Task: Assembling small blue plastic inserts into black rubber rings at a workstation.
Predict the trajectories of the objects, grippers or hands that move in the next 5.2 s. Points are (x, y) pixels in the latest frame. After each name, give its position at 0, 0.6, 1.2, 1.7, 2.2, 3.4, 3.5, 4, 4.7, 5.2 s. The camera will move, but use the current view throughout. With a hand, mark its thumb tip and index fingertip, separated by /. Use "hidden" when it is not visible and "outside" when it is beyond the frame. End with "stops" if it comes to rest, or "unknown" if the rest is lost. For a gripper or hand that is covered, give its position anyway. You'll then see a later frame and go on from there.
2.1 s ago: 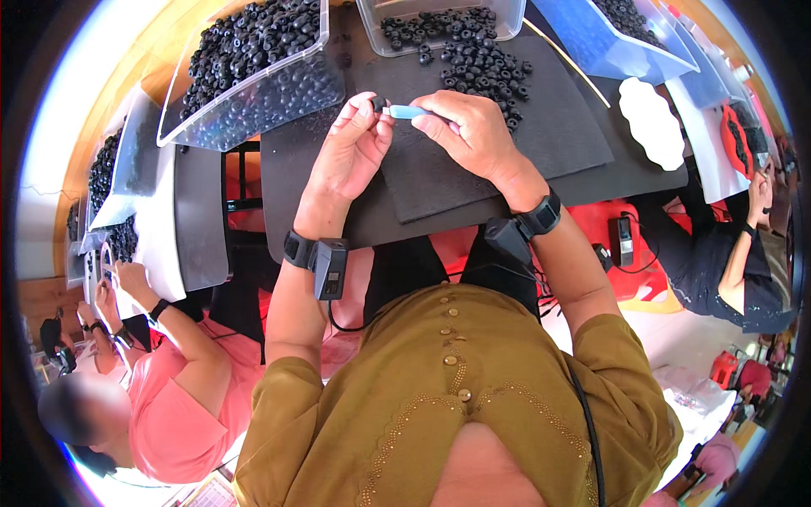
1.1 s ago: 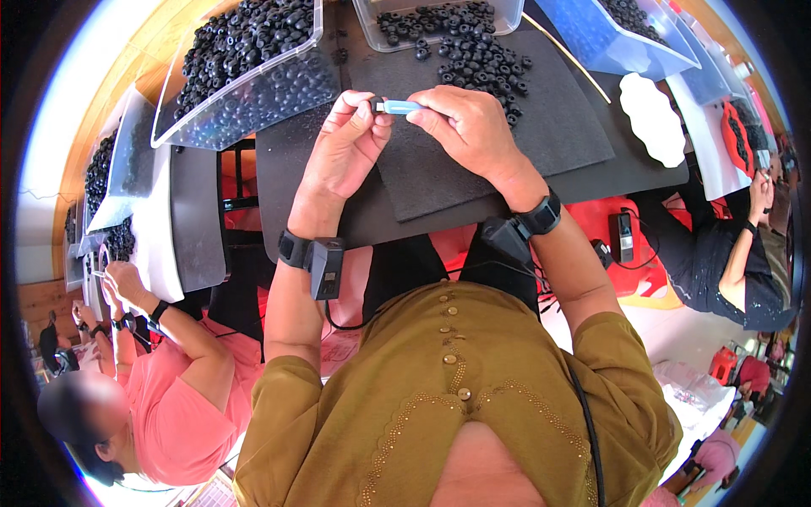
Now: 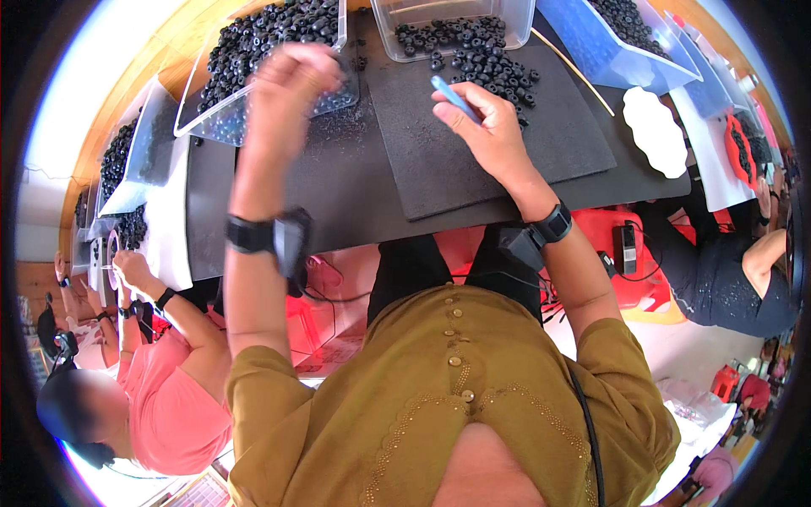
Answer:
blue-handled trimming knife: (455, 99) (496, 76) (459, 96) (422, 97) (417, 100) (422, 90) (421, 92) (426, 95) (427, 100) (418, 101)
black rubber ring: hidden hidden (384, 90) (374, 90) (384, 93) (410, 113) (408, 115) (403, 111) (408, 112) (377, 95)
left hand: (323, 61)/(323, 55) (463, 113)/(454, 89) (373, 97)/(382, 79) (360, 95)/(369, 75) (365, 97)/(378, 83) (395, 112)/(401, 105) (394, 114)/(400, 105) (387, 112)/(395, 105) (391, 109)/(401, 103) (361, 100)/(374, 85)
right hand: (436, 112)/(439, 101) (478, 80)/(478, 77) (440, 101)/(447, 91) (414, 103)/(421, 98) (414, 109)/(421, 99) (409, 101)/(411, 102) (406, 108)/(409, 106) (409, 120)/(409, 108) (407, 121)/(416, 108) (416, 109)/(418, 102)

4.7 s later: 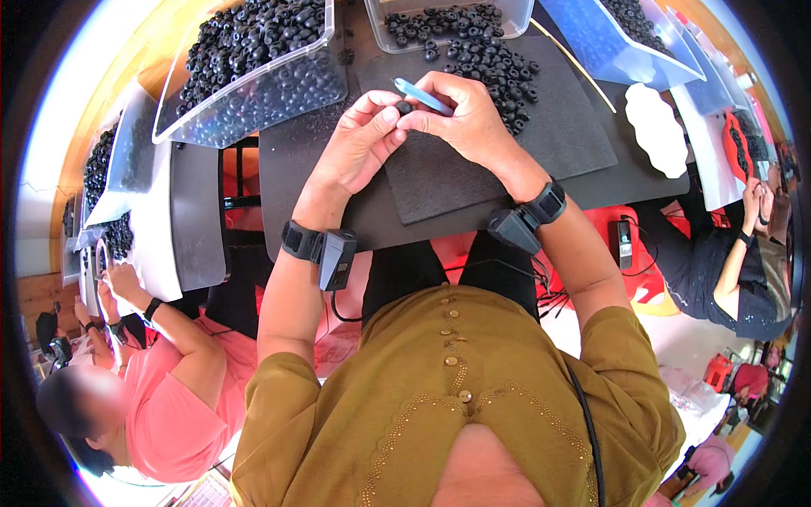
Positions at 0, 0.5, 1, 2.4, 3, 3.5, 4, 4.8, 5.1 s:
blue-handled trimming knife: (423, 96) (414, 98) (411, 101) (400, 104) (404, 96) (423, 90) (503, 45) (431, 87) (428, 91)
black rubber ring: (403, 109) (369, 91) (373, 94) (362, 98) (383, 116) (351, 71) hidden hidden hidden
left hand: (384, 106)/(395, 99) (352, 97)/(366, 80) (356, 101)/(362, 84) (350, 106)/(351, 97) (368, 117)/(374, 112) (326, 70)/(324, 61) (451, 90)/(448, 72) (363, 94)/(375, 75) (357, 98)/(370, 77)
right hand: (402, 120)/(412, 105) (412, 107)/(414, 98) (410, 112)/(414, 98) (407, 106)/(410, 98) (398, 103)/(395, 115) (405, 111)/(413, 105) (481, 44)/(480, 48) (420, 97)/(429, 88) (418, 100)/(428, 91)

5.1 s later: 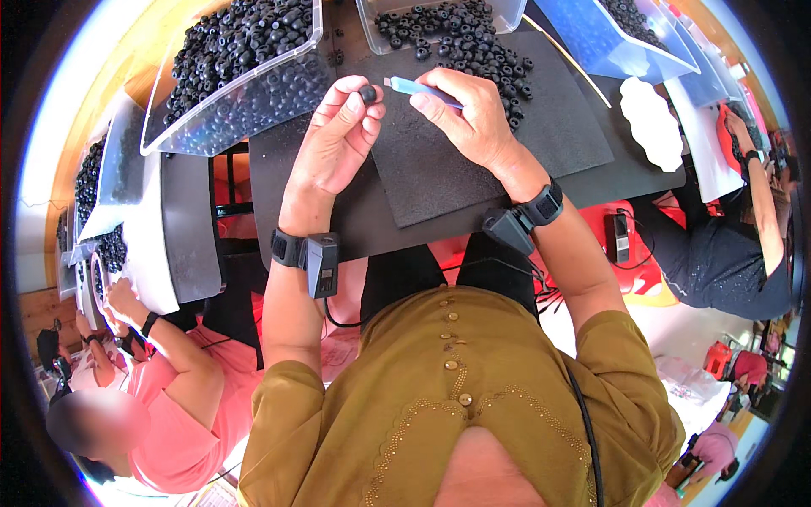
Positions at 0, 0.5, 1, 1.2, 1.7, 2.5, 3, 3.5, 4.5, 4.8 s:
blue-handled trimming knife: (421, 91) (407, 101) (404, 100) (441, 55) (413, 83) (479, 46) (476, 52) (436, 76) (406, 104) (405, 105)
black rubber ring: (367, 94) (369, 96) (366, 97) (394, 129) (400, 112) hidden hidden hidden hidden hidden
left hand: (348, 101)/(361, 79) (349, 103)/(358, 85) (350, 101)/(358, 87) (378, 132)/(385, 124) (385, 113)/(389, 104) (272, 13)/(271, 1) (425, 60)/(427, 51) (365, 97)/(373, 76) (347, 104)/(356, 82) (348, 106)/(357, 85)
right hand: (411, 102)/(421, 92) (406, 114)/(414, 101) (403, 108)/(412, 100) (430, 66)/(435, 70) (401, 95)/(399, 108) (452, 54)/(450, 51) (455, 53)/(456, 48) (424, 83)/(424, 76) (406, 115)/(413, 104) (406, 115)/(411, 103)

